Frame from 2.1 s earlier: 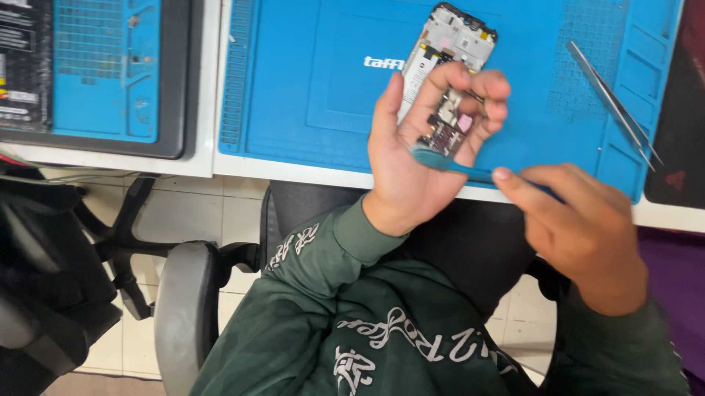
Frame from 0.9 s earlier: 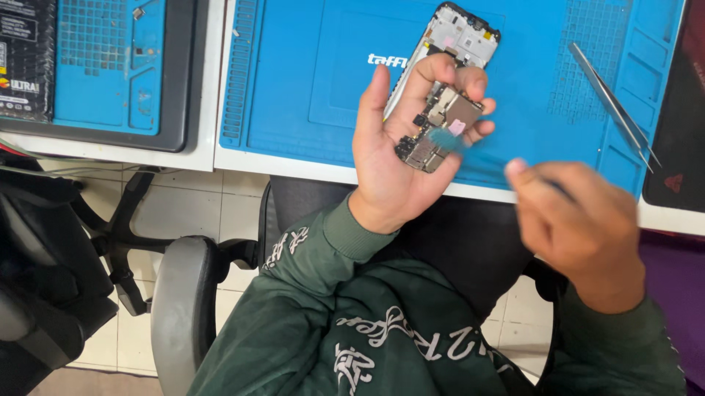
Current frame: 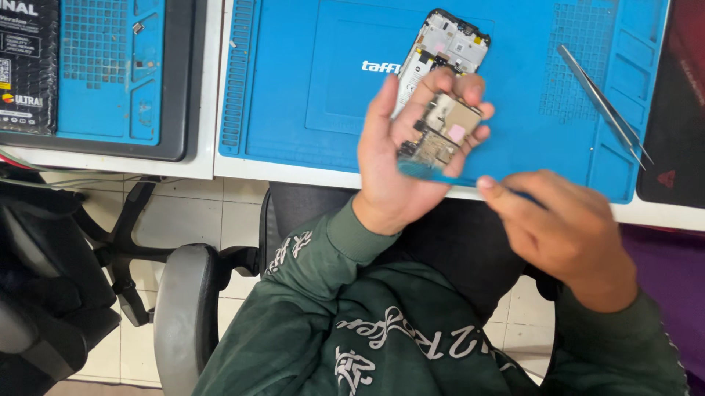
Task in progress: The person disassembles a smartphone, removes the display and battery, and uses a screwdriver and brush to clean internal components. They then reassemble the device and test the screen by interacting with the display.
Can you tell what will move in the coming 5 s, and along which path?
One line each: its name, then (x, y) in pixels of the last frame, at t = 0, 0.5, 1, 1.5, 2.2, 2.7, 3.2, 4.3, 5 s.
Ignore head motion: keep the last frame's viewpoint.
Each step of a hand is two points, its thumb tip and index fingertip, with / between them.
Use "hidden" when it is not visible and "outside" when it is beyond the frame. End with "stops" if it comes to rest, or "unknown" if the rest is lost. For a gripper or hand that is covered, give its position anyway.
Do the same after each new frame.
phone motherboard: (441, 133) (435, 145) (446, 151) (448, 152) (458, 167) (458, 170) (438, 159) (435, 151) (438, 143)
blue toothbrush: (478, 185) (557, 171) (547, 166) (600, 148) (542, 187) (558, 169) (541, 173) (533, 167) (521, 195)
left hand: (388, 77)/(441, 98) (379, 84)/(435, 115) (391, 88)/(447, 123) (389, 92)/(451, 124) (406, 102)/(467, 143) (405, 107)/(471, 138) (374, 98)/(438, 134) (377, 89)/(438, 119) (384, 84)/(437, 113)
right hand: (503, 199)/(487, 183) (579, 180)/(567, 171) (559, 176)/(560, 165) (592, 180)/(586, 168) (571, 194)/(562, 189) (577, 184)/(580, 187) (564, 193)/(561, 177) (554, 183)/(553, 173) (549, 216)/(545, 201)

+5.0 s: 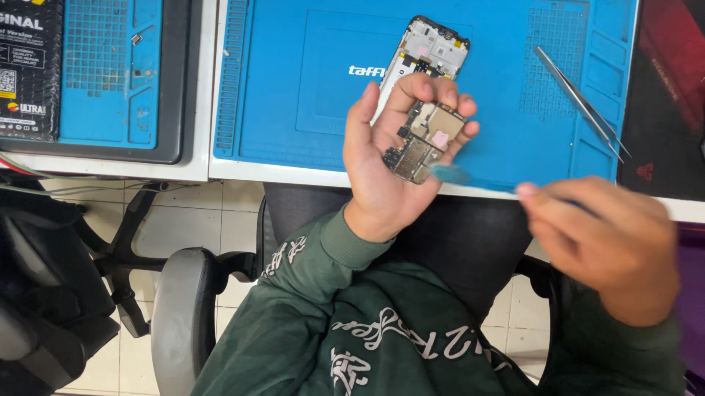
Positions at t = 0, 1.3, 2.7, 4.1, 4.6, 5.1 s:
phone motherboard: (424, 142) (441, 155) (447, 159) (451, 167) (447, 163) (431, 153)
blue toothbrush: (509, 190) (497, 183) (496, 177) (510, 180) (560, 141) (541, 160)
left hand: (369, 87)/(421, 113) (399, 93)/(443, 124) (442, 139)/(453, 118) (450, 148)/(461, 127) (441, 145)/(457, 119) (391, 94)/(440, 118)
right hand: (537, 211)/(532, 196) (512, 189)/(515, 181) (521, 189)/(515, 178) (544, 192)/(539, 185) (537, 189)/(537, 182) (559, 180)/(552, 159)

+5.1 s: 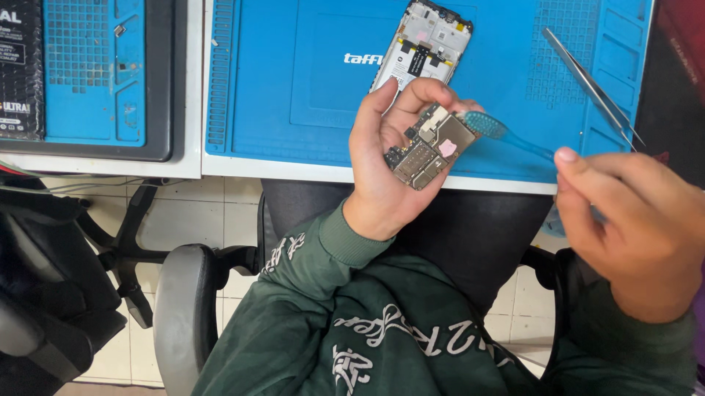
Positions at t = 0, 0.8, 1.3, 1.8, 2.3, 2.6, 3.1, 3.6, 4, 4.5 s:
phone motherboard: (430, 146) (428, 140) (505, 129) (429, 131) (420, 122) (423, 123) (430, 126) (432, 132) (426, 128) (382, 102)
blue toothbrush: (544, 153) (482, 228) (654, 95) (539, 130) (471, 183) (509, 159) (511, 142) (499, 155) (503, 152) (686, 54)
left hand: (387, 84)/(439, 110) (385, 82)/(427, 104) (408, 95)/(462, 118) (352, 88)/(441, 106) (356, 74)/(430, 94) (363, 70)/(445, 76) (363, 69)/(468, 81) (369, 67)/(464, 95) (366, 68)/(454, 96) (322, 47)/(384, 60)
right hand: (563, 174)/(557, 152) (495, 244)/(491, 214) (553, 137)/(565, 125) (522, 153)/(551, 121) (494, 187)/(493, 184) (518, 163)/(517, 168) (519, 169)/(511, 156) (520, 174)/(512, 155) (521, 169)/(511, 156) (668, 109)/(680, 82)

